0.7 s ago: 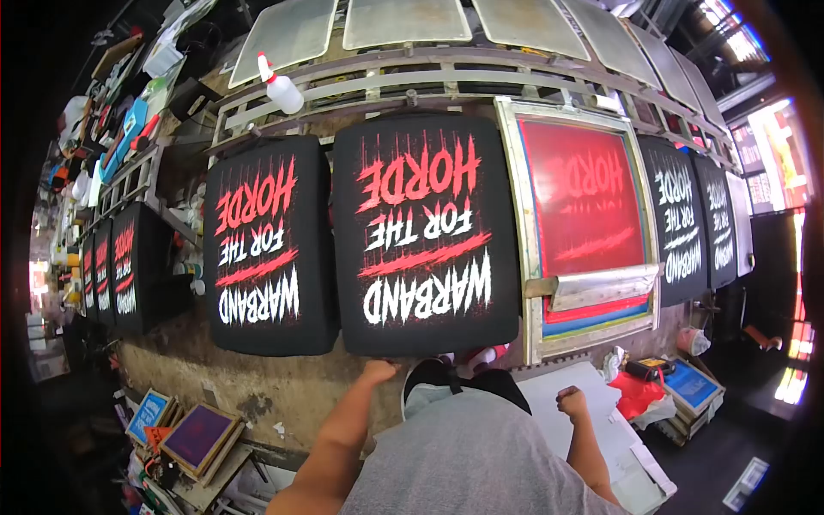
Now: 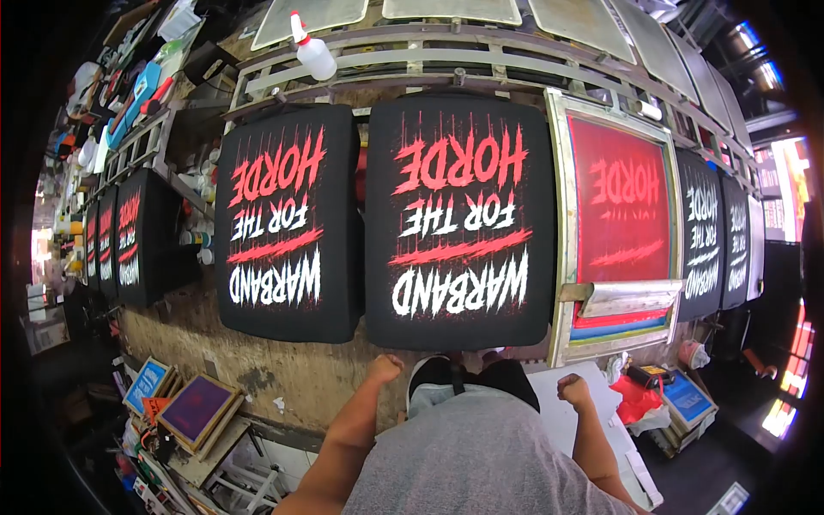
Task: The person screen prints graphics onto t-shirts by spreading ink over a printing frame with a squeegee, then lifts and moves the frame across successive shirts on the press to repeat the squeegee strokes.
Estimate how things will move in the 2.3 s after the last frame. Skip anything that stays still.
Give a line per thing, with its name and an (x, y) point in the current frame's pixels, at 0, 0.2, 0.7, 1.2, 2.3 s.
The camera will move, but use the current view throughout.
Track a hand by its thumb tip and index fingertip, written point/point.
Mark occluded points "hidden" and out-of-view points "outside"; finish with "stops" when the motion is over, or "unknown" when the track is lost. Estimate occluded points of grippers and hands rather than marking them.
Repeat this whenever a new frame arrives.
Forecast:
left hand: (403, 363)/(399, 362) (407, 359)/(403, 360) (423, 354)/(414, 353) (437, 358)/(423, 365) (535, 397)/(531, 394)
right hand: (559, 387)/(559, 383) (559, 385)/(558, 379) (568, 385)/(568, 382) (598, 378)/(597, 379) (646, 348)/(644, 350)

